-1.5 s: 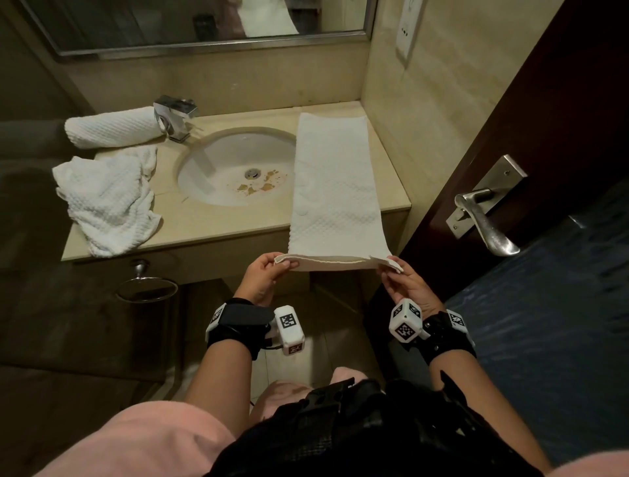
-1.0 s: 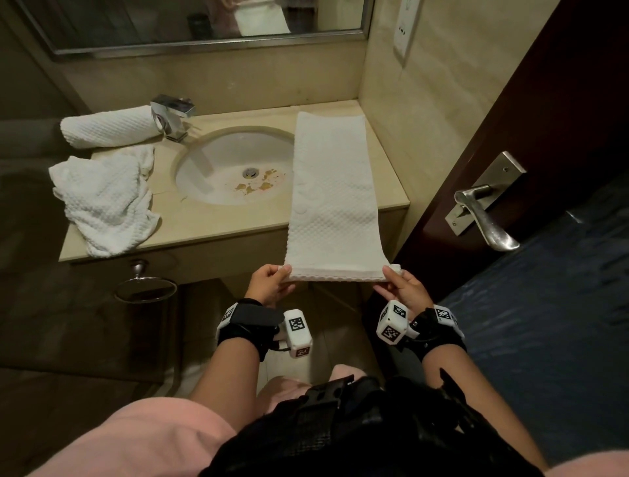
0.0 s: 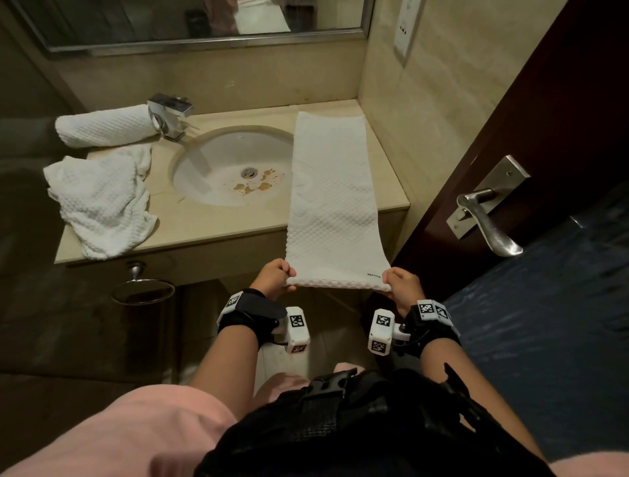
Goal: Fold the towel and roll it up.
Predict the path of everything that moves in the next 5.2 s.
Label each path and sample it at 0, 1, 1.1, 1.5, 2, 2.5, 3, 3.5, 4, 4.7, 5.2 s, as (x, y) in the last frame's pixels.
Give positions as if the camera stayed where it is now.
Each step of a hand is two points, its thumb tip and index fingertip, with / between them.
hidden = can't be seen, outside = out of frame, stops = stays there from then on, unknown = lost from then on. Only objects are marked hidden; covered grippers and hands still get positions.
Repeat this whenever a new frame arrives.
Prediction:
left hand: (279, 283)/(287, 272) (290, 259)/(284, 252) (290, 255)/(284, 251) (289, 256)/(282, 257) (289, 264)/(286, 267) (286, 279)/(283, 272) (302, 268)/(295, 263) (330, 277)/(328, 262) (320, 270)/(323, 269) (339, 273)/(333, 270) (331, 265)/(334, 257)
right hand: (383, 281)/(382, 282) (376, 262)/(379, 257) (377, 259)/(380, 254) (376, 262)/(375, 259) (370, 267)/(369, 270) (370, 278)/(373, 279) (368, 274)/(370, 273) (371, 272)/(370, 275) (370, 274)/(372, 276) (354, 283)/(349, 275) (340, 264)/(342, 256)

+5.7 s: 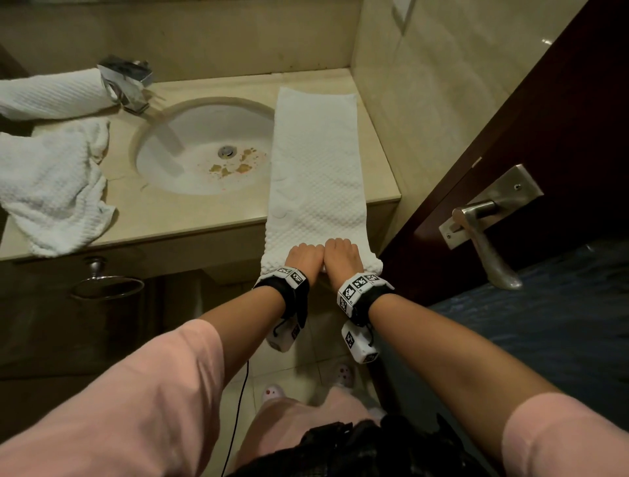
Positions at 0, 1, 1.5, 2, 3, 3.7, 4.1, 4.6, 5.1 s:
white textured towel: (317, 181) (319, 178) (317, 173) (317, 168) (316, 166) stops
left hand: (319, 257)/(317, 255) (321, 261)/(320, 242) (324, 246)/(325, 240) (323, 244)/(324, 230) (318, 232)/(320, 225) (314, 227)/(317, 222) stops
right hand: (328, 252)/(328, 247) (323, 255)/(329, 241) (327, 253)/(334, 240) (326, 244)/(331, 235) (327, 237)/(329, 225) (327, 233)/(326, 224) (332, 229)/(329, 225) (339, 230)/(336, 230) (336, 229)/(333, 222)

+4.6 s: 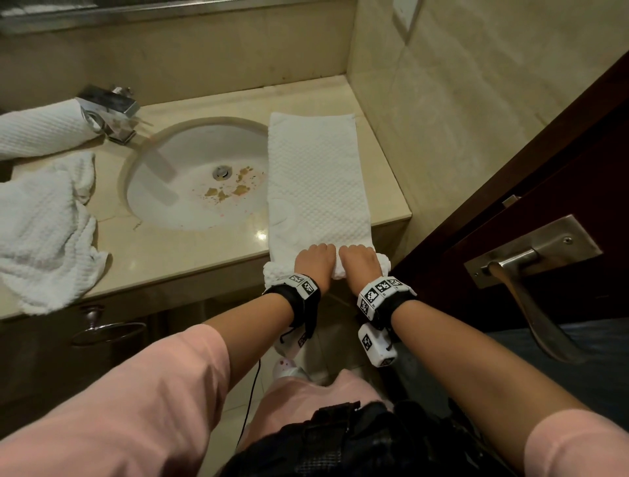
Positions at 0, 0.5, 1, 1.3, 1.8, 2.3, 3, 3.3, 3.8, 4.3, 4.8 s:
white textured towel: (318, 194) (317, 193) (315, 192) (315, 190) (315, 186) (317, 182) (316, 180) (315, 178) (315, 176) stops
left hand: (326, 266)/(329, 255) (325, 262)/(328, 250) (324, 255)/(327, 244) (322, 257)/(325, 246) (327, 258)/(325, 238) (336, 256)/(330, 233) (335, 244)/(329, 228) (329, 237)/(326, 221) (321, 233)/(322, 217) (324, 236)/(322, 212) (319, 231)/(323, 213)
right hand: (350, 260)/(347, 259) (347, 259)/(343, 251) (343, 261)/(340, 242) (339, 252)/(341, 249) (340, 245)/(340, 237) (339, 251)/(340, 230) (342, 238)/(338, 224) (337, 236)/(338, 224) (332, 227)/(330, 217) (337, 227)/(333, 215) (342, 235)/(336, 219)

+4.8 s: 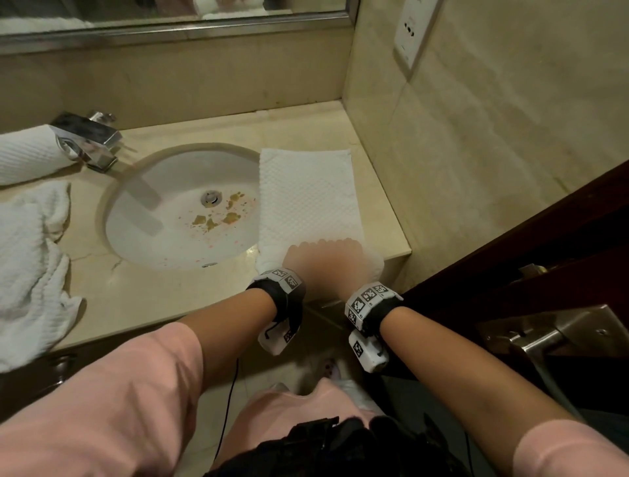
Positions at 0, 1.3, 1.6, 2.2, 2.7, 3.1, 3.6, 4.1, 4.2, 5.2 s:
left hand: (315, 272)/(319, 252) (308, 288)/(308, 264) (314, 287)/(310, 257) (312, 283)/(303, 260) (305, 288)/(307, 251) (308, 291)/(305, 257) (307, 285)/(307, 256) (302, 281)/(303, 254) (304, 282)/(304, 254) (306, 272)/(304, 240)
right hand: (339, 276)/(333, 259) (326, 274)/(323, 261) (327, 272)/(322, 255) (310, 288)/(334, 261) (319, 287)/(334, 250) (324, 274)/(320, 253) (324, 280)/(319, 256) (321, 275)/(318, 253) (320, 269)/(317, 245) (317, 261)/(315, 237)

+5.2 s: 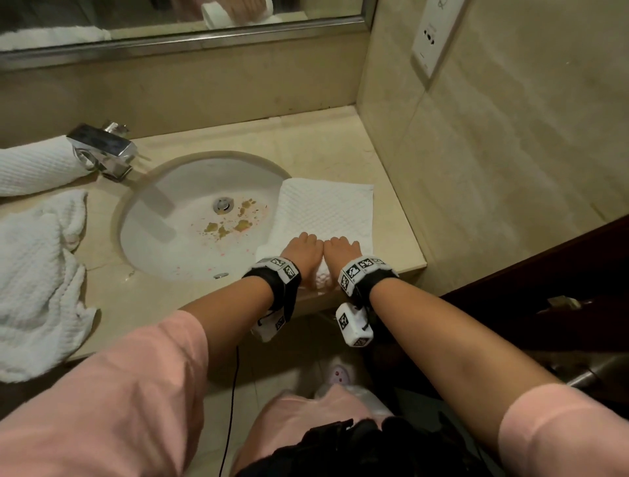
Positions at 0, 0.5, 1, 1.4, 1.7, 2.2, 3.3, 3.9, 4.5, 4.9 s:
white textured towel: (324, 225) (326, 220) (323, 213) (322, 210) (325, 203) (329, 199) (327, 192) (331, 196) stops
left hand: (317, 286)/(316, 252) (319, 282)/(320, 249) (321, 275)/(321, 243) (319, 269)/(324, 231) (320, 256)/(325, 229) (327, 253)/(325, 214) (338, 237)/(327, 205) (339, 235)/(323, 206) (330, 227)/(324, 194) (326, 221)/(329, 187)
right hand: (329, 274)/(328, 249) (321, 287)/(332, 258) (323, 276)/(337, 240) (324, 271)/(335, 241) (328, 262)/(336, 228) (330, 250)/(332, 221) (327, 244)/(338, 218) (324, 237)/(342, 207) (331, 228)/(337, 199) (330, 222)/(341, 185)

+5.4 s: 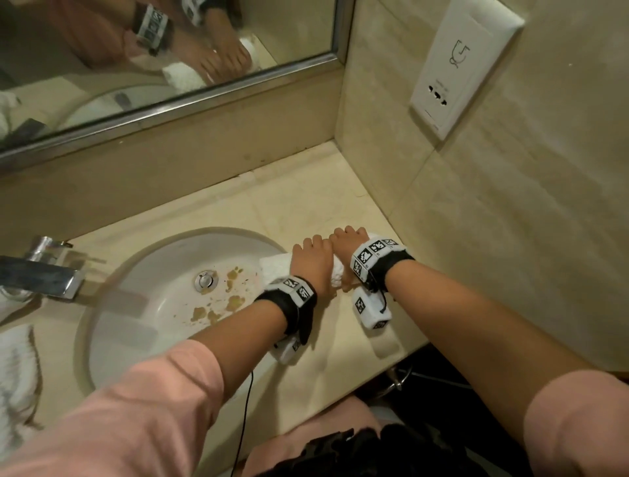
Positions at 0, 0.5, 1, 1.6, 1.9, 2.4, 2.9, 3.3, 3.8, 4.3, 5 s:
white textured towel: (335, 269) (334, 253) (335, 254) (318, 257) (317, 256) (320, 256) (322, 258) (305, 271) (207, 326) (52, 382) outside
left hand: (338, 292)/(325, 248) (336, 286)/(328, 239) (336, 268)/(321, 237) (287, 240)/(286, 257) (287, 244)/(288, 258) (283, 244)/(273, 251) (283, 242)/(272, 248) (268, 257)/(263, 264) (146, 330)/(150, 332) outside outside
right hand: (345, 291)/(339, 247) (333, 259)/(340, 235) (340, 238)/(366, 255) (341, 240)/(360, 253) (340, 240)/(356, 249) (340, 239)/(358, 250) (345, 242)/(353, 250) (332, 260)/(331, 264) (240, 303)/(236, 312) (87, 354)/(92, 363) (5, 332)/outside

